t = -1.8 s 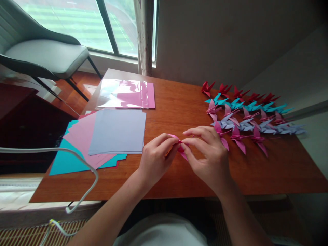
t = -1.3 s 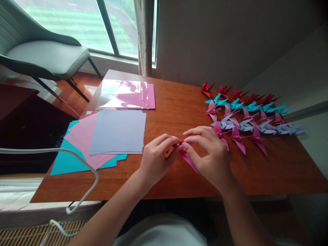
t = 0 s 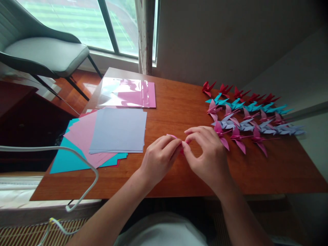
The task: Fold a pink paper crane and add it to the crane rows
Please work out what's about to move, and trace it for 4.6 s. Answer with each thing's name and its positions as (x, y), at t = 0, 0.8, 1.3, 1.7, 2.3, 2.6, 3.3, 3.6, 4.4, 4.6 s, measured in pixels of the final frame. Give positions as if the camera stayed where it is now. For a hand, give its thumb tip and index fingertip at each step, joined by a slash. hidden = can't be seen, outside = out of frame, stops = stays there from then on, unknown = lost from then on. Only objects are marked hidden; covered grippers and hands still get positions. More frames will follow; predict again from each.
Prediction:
bright pink paper crane: (182, 146) (181, 145) (183, 149) (186, 154) (188, 155) (188, 155) (190, 151) (190, 151) (188, 153) (187, 153)
right hand: (186, 143)/(186, 146) (187, 139)/(185, 146) (186, 143)/(183, 144) (188, 145)/(186, 147) (188, 148)/(188, 150) (188, 149)/(189, 148) (190, 147)/(190, 148) (191, 146)/(189, 147) (188, 147)/(186, 145) (188, 149)/(184, 148)

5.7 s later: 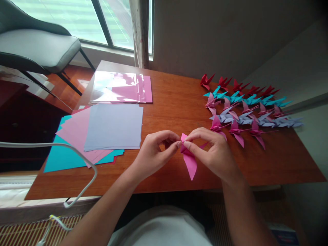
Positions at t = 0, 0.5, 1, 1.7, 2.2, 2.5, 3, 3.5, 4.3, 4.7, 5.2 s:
bright pink paper crane: (186, 148) (185, 146) (184, 145) (183, 147) (184, 146) (183, 145) (187, 149) (188, 139) (191, 145) (193, 147) (196, 152)
left hand: (183, 144)/(182, 147) (183, 144)/(181, 148) (181, 143)/(181, 147) (178, 142)/(181, 145) (181, 142)/(182, 143) (178, 141)/(181, 144) (184, 146)/(182, 147) (187, 146)/(182, 151) (187, 151)/(184, 155) (188, 156)/(185, 158) (185, 146)/(185, 142)
right hand: (185, 143)/(186, 146) (185, 141)/(187, 146) (185, 144)/(185, 146) (184, 142)/(185, 144) (186, 139)/(186, 144) (185, 140)/(184, 144) (205, 132)/(194, 142) (194, 135)/(189, 138) (198, 135)/(198, 136) (198, 134)/(203, 136) (202, 134)/(203, 145)

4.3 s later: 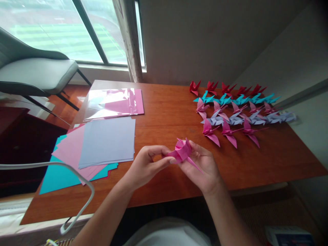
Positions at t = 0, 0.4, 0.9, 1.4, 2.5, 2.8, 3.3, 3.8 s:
bright pink paper crane: (181, 152) (183, 155) (187, 159) (178, 163) (174, 153) (173, 154) (174, 152) (180, 147)
left hand: (177, 160)/(175, 163) (177, 164)/(175, 166) (174, 155)/(174, 151) (172, 157)/(172, 160) (170, 150)/(169, 152) (169, 151)/(169, 153) (169, 149)/(168, 150) (166, 142)/(168, 142)
right hand: (188, 142)/(187, 143) (188, 141)/(192, 143) (190, 141)/(193, 151) (181, 144)/(183, 156) (187, 147)/(184, 148) (185, 150)/(182, 150) (187, 148)/(184, 148) (194, 145)/(191, 145)

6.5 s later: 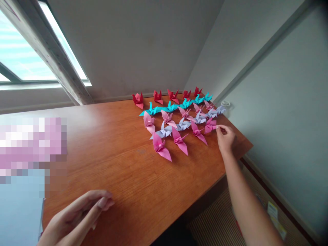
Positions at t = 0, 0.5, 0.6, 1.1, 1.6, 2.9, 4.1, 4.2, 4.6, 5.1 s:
right hand: (218, 127)/(217, 127) (219, 128)/(218, 128) (220, 130)/(218, 130) (225, 130)/(223, 128) (220, 135)/(220, 129) (219, 136)/(221, 134) (217, 134)/(219, 130) stops

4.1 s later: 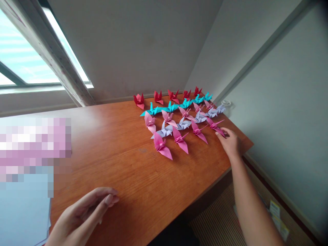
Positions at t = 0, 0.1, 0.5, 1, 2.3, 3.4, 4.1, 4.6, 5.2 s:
bright pink paper crane: (214, 126) (214, 127) (214, 126) (214, 126) (211, 124) (209, 123) stops
right hand: (217, 132)/(219, 129) (217, 132)/(219, 129) (219, 132)/(220, 129) (219, 132)/(221, 130) (218, 129)/(219, 128) (211, 122)/(208, 122) stops

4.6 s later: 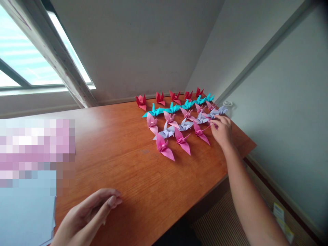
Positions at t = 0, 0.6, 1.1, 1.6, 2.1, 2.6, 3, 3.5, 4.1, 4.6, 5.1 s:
left hand: (115, 205)/(115, 199) (116, 204)/(116, 199) (116, 203)/(117, 199) (116, 204)/(119, 199) (117, 203)/(119, 199) (118, 203)/(121, 200) stops
right hand: (212, 124)/(208, 122) (213, 123)/(209, 122) (204, 105)/(204, 104) (203, 105)/(201, 107) (203, 106)/(200, 107) (203, 104)/(200, 103) (191, 110)/(189, 109) (190, 110)/(188, 112) stops

